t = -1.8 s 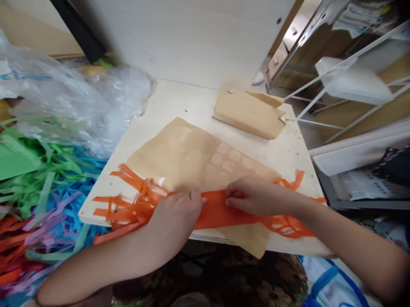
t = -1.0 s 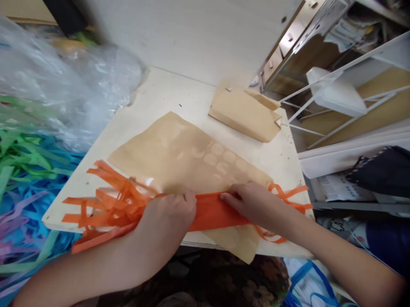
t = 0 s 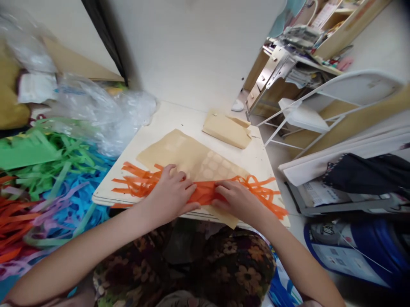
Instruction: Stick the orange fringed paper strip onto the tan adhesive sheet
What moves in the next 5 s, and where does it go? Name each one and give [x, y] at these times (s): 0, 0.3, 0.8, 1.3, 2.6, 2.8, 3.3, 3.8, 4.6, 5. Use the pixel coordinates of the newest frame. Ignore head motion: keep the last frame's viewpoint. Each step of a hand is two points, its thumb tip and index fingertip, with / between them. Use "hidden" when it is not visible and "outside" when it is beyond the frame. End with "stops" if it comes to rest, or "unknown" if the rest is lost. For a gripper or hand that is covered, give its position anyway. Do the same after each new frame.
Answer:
orange fringed paper strip: [204, 193] [207, 192] [207, 191] [205, 194] [208, 192] [212, 199] [209, 207] [213, 203] [211, 196] [211, 197]
left hand: [199, 203]/[193, 191] [195, 201]/[193, 194] [189, 194]/[192, 194] [188, 202]/[190, 198] [225, 223]/[219, 194] [212, 224]/[211, 198] [202, 202]/[202, 194] [206, 191]/[204, 192] [198, 181]/[196, 177] [196, 182]/[193, 176]
right hand: [214, 201]/[216, 195] [218, 196]/[219, 196] [220, 197]/[219, 195] [221, 206]/[221, 206] [207, 220]/[213, 188] [209, 232]/[215, 194] [225, 203]/[222, 200] [231, 199]/[223, 189] [231, 191]/[230, 190] [234, 191]/[232, 193]

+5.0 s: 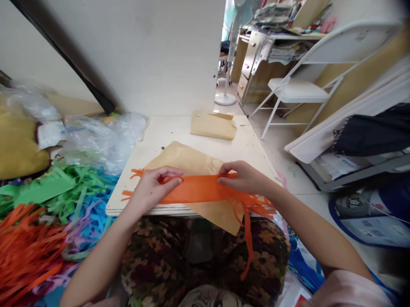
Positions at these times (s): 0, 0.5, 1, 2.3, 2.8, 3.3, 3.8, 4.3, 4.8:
orange fringed paper strip: [201, 188] [207, 190] [211, 189] [201, 193] [207, 198] [204, 198] [209, 198] [210, 198] [204, 198]
left hand: [183, 178]/[182, 174] [195, 182]/[198, 179] [201, 194]/[196, 189] [232, 225]/[226, 195] [194, 210]/[203, 203] [192, 200]/[191, 206] [191, 192]/[184, 198] [193, 190]/[184, 197] [202, 213]/[200, 197]
right hand: [221, 179]/[220, 181] [227, 183]/[222, 183] [270, 185]/[259, 167] [221, 210]/[220, 187] [216, 224]/[225, 190] [218, 199]/[221, 206] [226, 194]/[234, 202] [226, 195]/[234, 203] [207, 214]/[208, 195]

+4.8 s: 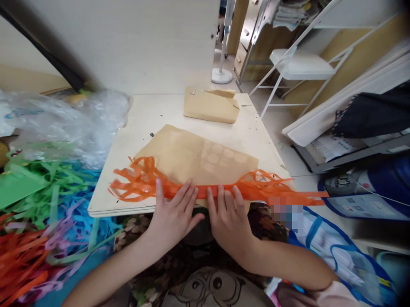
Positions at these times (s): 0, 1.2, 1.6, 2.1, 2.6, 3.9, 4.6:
left hand: [203, 209]/[200, 191] [194, 205]/[201, 195] [193, 203]/[195, 199] [187, 193]/[179, 199] [186, 190]/[180, 196] [196, 207]/[200, 203] [188, 200]/[186, 202]
right hand: [209, 208]/[208, 188] [209, 206]/[204, 202] [206, 204]/[206, 204] [225, 192]/[232, 198] [227, 189]/[236, 195] [208, 205]/[207, 204] [226, 197]/[232, 202]

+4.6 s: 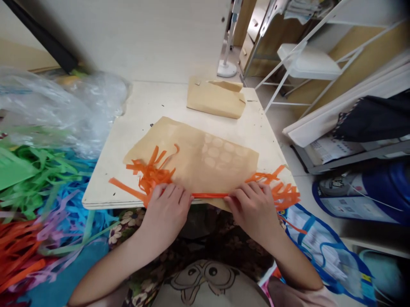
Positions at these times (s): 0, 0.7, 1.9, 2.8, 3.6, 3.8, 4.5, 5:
orange fringed paper strip: [209, 196] [210, 195] [217, 198] outside outside outside outside outside
left hand: [190, 196]/[187, 198] [193, 190]/[184, 198] [197, 198]/[203, 191] outside outside/[225, 283] outside/[226, 276] outside/[229, 302] outside
right hand: [228, 195]/[233, 200] [229, 194]/[235, 198] [236, 198]/[231, 198] outside outside outside outside outside

